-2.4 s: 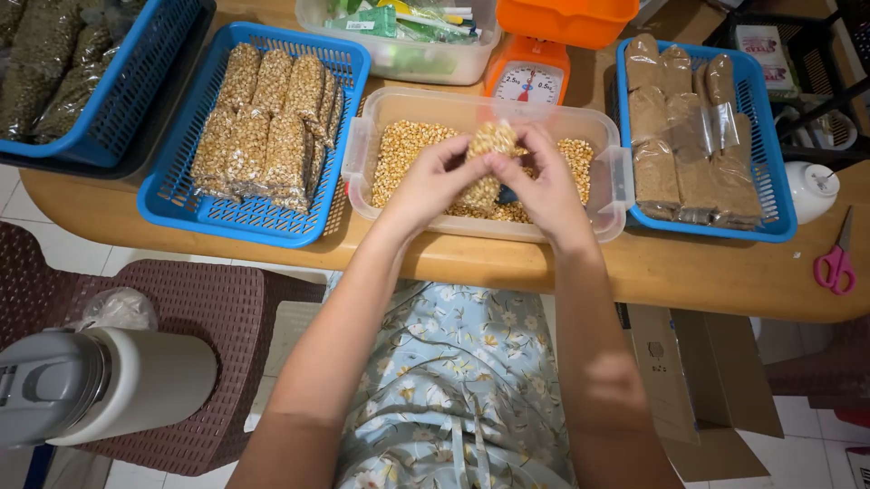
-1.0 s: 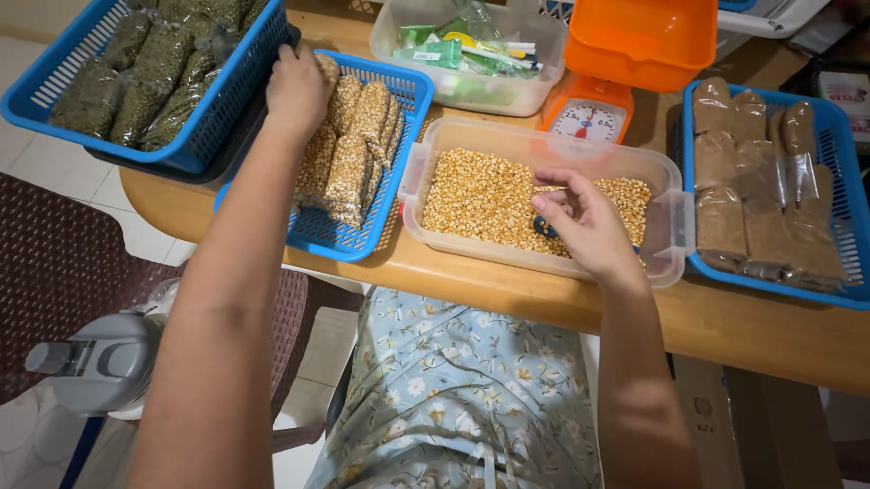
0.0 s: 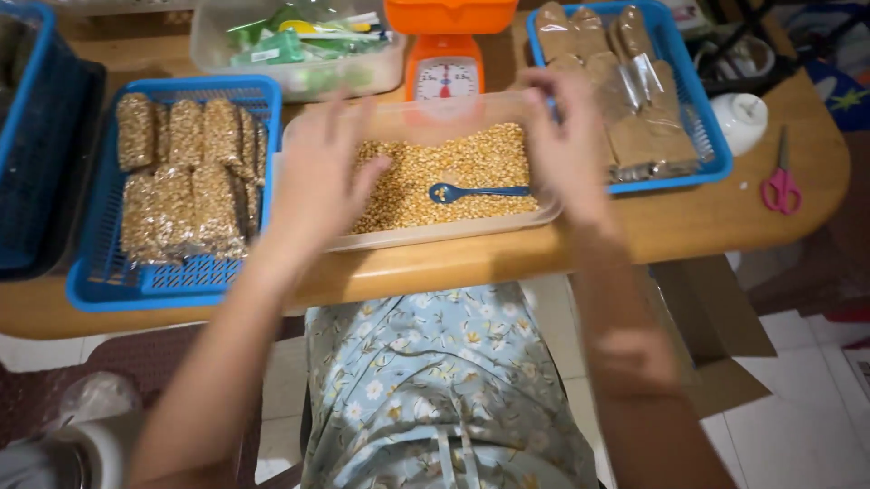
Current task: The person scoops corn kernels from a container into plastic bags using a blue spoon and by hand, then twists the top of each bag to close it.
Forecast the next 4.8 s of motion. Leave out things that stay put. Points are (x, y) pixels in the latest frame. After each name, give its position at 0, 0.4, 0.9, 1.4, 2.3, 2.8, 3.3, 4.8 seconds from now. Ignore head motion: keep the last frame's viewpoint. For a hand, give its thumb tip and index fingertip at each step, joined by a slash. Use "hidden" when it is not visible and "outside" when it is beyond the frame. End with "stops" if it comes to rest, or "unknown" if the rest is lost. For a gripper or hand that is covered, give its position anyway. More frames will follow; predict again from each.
single clear plastic bag: hidden hidden (439, 189) (427, 193) (450, 165) (430, 166) (422, 172) (416, 197)
spare clear plastic bags: (628, 90) (625, 86) (440, 187) (431, 193) (579, 98) (637, 68) (627, 78) (626, 87)
left hand: (386, 156)/(370, 97) (433, 183)/(419, 145) (431, 184)/(436, 166) (418, 178)/(412, 168) (401, 171)/(394, 177) (378, 153)/(371, 153) (385, 150)/(396, 146) (392, 158)/(395, 159)
right hand: (531, 97)/(523, 74) (620, 110)/(622, 110) (440, 176)/(445, 176) (436, 185)/(442, 186) (605, 70)/(623, 75) (657, 81)/(645, 66) (591, 120)/(620, 71) (413, 157)/(410, 162)

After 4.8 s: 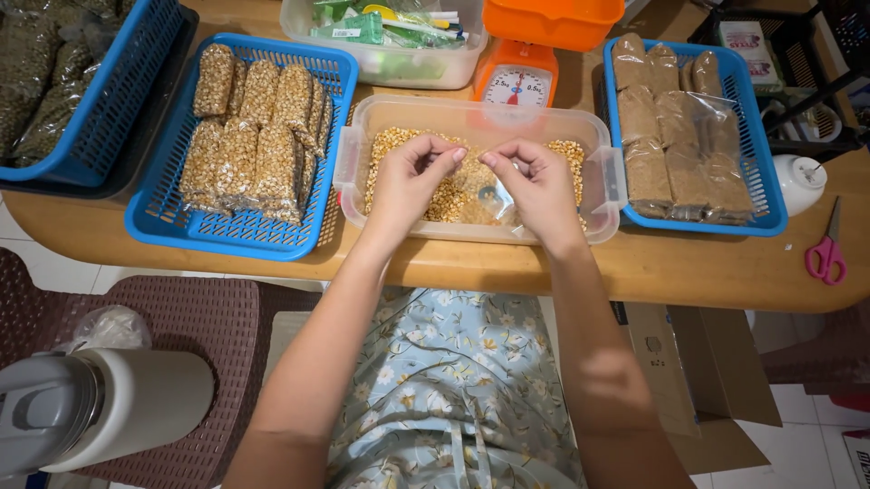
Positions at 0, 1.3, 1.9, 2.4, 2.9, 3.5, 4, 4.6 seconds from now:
single clear plastic bag: (478, 194) (380, 69) (483, 191) (472, 186) (329, 46) (421, 147) (416, 150) (415, 151)
blue plastic spoon: (503, 198) (503, 198) (503, 198) (503, 198) (512, 197) (525, 145) (480, 200) (487, 172)
left hand: (463, 152)/(465, 153) (344, 45)/(354, 60) (470, 162)/(466, 164) (453, 166)/(457, 156) (272, 8)/(282, 14) (446, 152)/(442, 152) (450, 150)/(449, 151) (442, 153)/(441, 155)
right hand: (486, 155)/(482, 159) (503, 142)/(500, 148) (483, 167)/(478, 177) (486, 173)/(477, 175) (518, 200)/(529, 201) (546, 154)/(543, 152) (483, 210)/(473, 205) (500, 185)/(494, 173)

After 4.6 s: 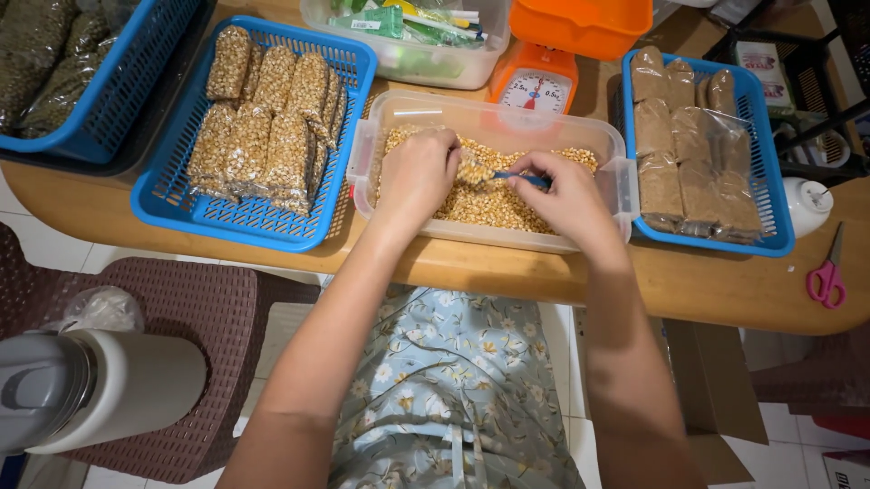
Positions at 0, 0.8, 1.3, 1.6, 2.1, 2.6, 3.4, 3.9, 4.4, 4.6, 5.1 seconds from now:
blue plastic spoon: (508, 175) (494, 172) (490, 167) (490, 165) (494, 159) (503, 184) (494, 207) (507, 173) (494, 162) (485, 162) (512, 133)
left hand: (457, 153)/(455, 155) (472, 161)/(479, 161) (472, 153)/(476, 153) (465, 153)/(464, 158) (460, 149)/(462, 155) (453, 139)/(455, 144) (459, 142)/(459, 146) (457, 144)/(457, 147) (464, 147)/(465, 150) (464, 145)/(466, 149) (453, 137)/(453, 142)
right hand: (514, 189)/(509, 177) (510, 175)/(504, 175) (508, 171)/(504, 169) (506, 169)/(508, 169) (516, 164)/(524, 166) (513, 188)/(505, 182) (489, 215)/(480, 207) (515, 189)/(510, 172) (506, 170)/(504, 165) (501, 165)/(499, 164) (535, 140)/(532, 142)

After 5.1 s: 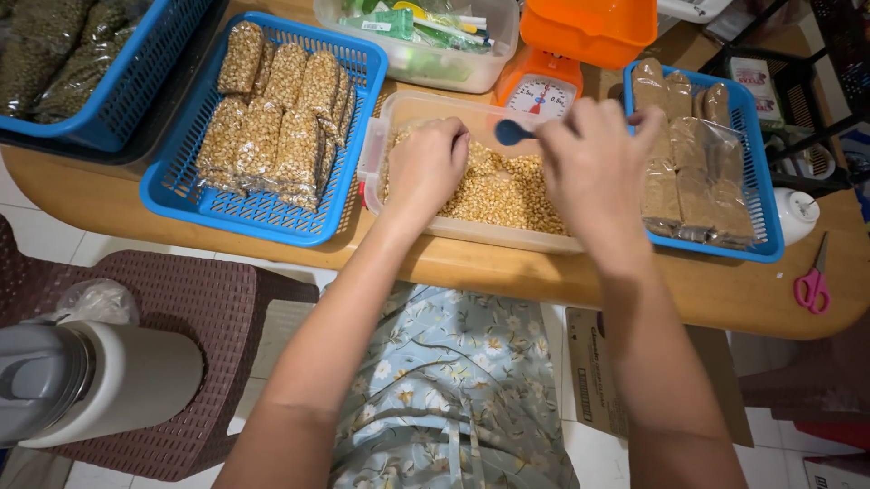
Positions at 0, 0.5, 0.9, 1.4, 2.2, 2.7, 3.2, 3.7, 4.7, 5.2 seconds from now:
blue plastic spoon: (525, 134) (513, 192) (475, 192) (514, 182) (494, 171) (521, 153) (512, 196) (482, 204) (520, 169) (496, 165)
left hand: (465, 137)/(464, 142) (469, 142)/(468, 144) (469, 145)/(470, 147) (471, 147)/(468, 151) (478, 143)/(481, 146) (472, 148)/(472, 150) (470, 143)/(472, 147) (471, 144)/(470, 147) (479, 154)/(482, 154) (475, 151)/(478, 154)
right hand: (546, 142)/(543, 144) (519, 201)/(514, 192) (474, 197)/(471, 196) (526, 193)/(523, 181) (504, 177)/(503, 178) (541, 165)/(542, 157) (526, 202)/(519, 195) (479, 210)/(477, 205) (535, 178)/(533, 171) (514, 175)/(517, 174)

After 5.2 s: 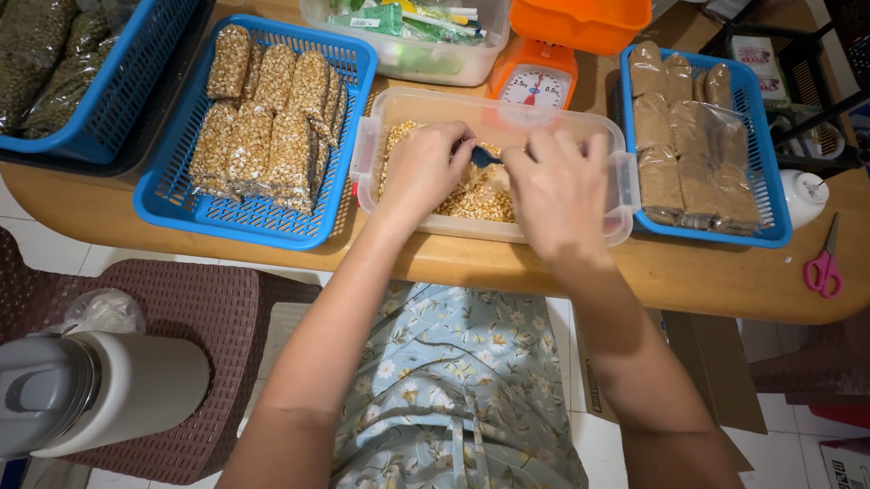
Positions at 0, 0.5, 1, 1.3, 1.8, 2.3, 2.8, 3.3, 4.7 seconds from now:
blue plastic spoon: (491, 159) (569, 188) (485, 197) (483, 196) (527, 169) (502, 165) (494, 160) (551, 188) (502, 187)
right hand: (509, 169)/(513, 167) (584, 192)/(586, 188) (481, 204)/(477, 201) (481, 204)/(474, 196) (545, 185)/(542, 174) (513, 173)/(510, 167) (513, 171)/(514, 167) (569, 191)/(566, 190) (510, 194)/(500, 184)

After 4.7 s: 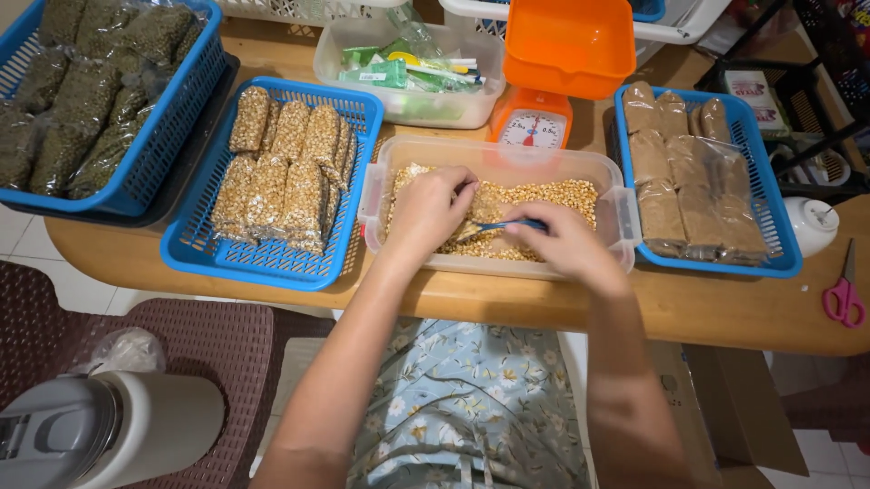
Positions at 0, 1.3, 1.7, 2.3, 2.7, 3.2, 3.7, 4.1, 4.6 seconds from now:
blue plastic spoon: (503, 224) hidden (521, 192) (514, 233) (473, 235) (521, 215) (502, 201) (520, 194) (544, 184)
right hand: (511, 231)/(501, 221) (488, 206)/(479, 206) (543, 199)/(538, 193) (527, 231)/(522, 231) (470, 240)/(467, 241) (542, 219)/(533, 219) (517, 203)/(514, 201) (503, 214)/(488, 212) (567, 187)/(560, 184)

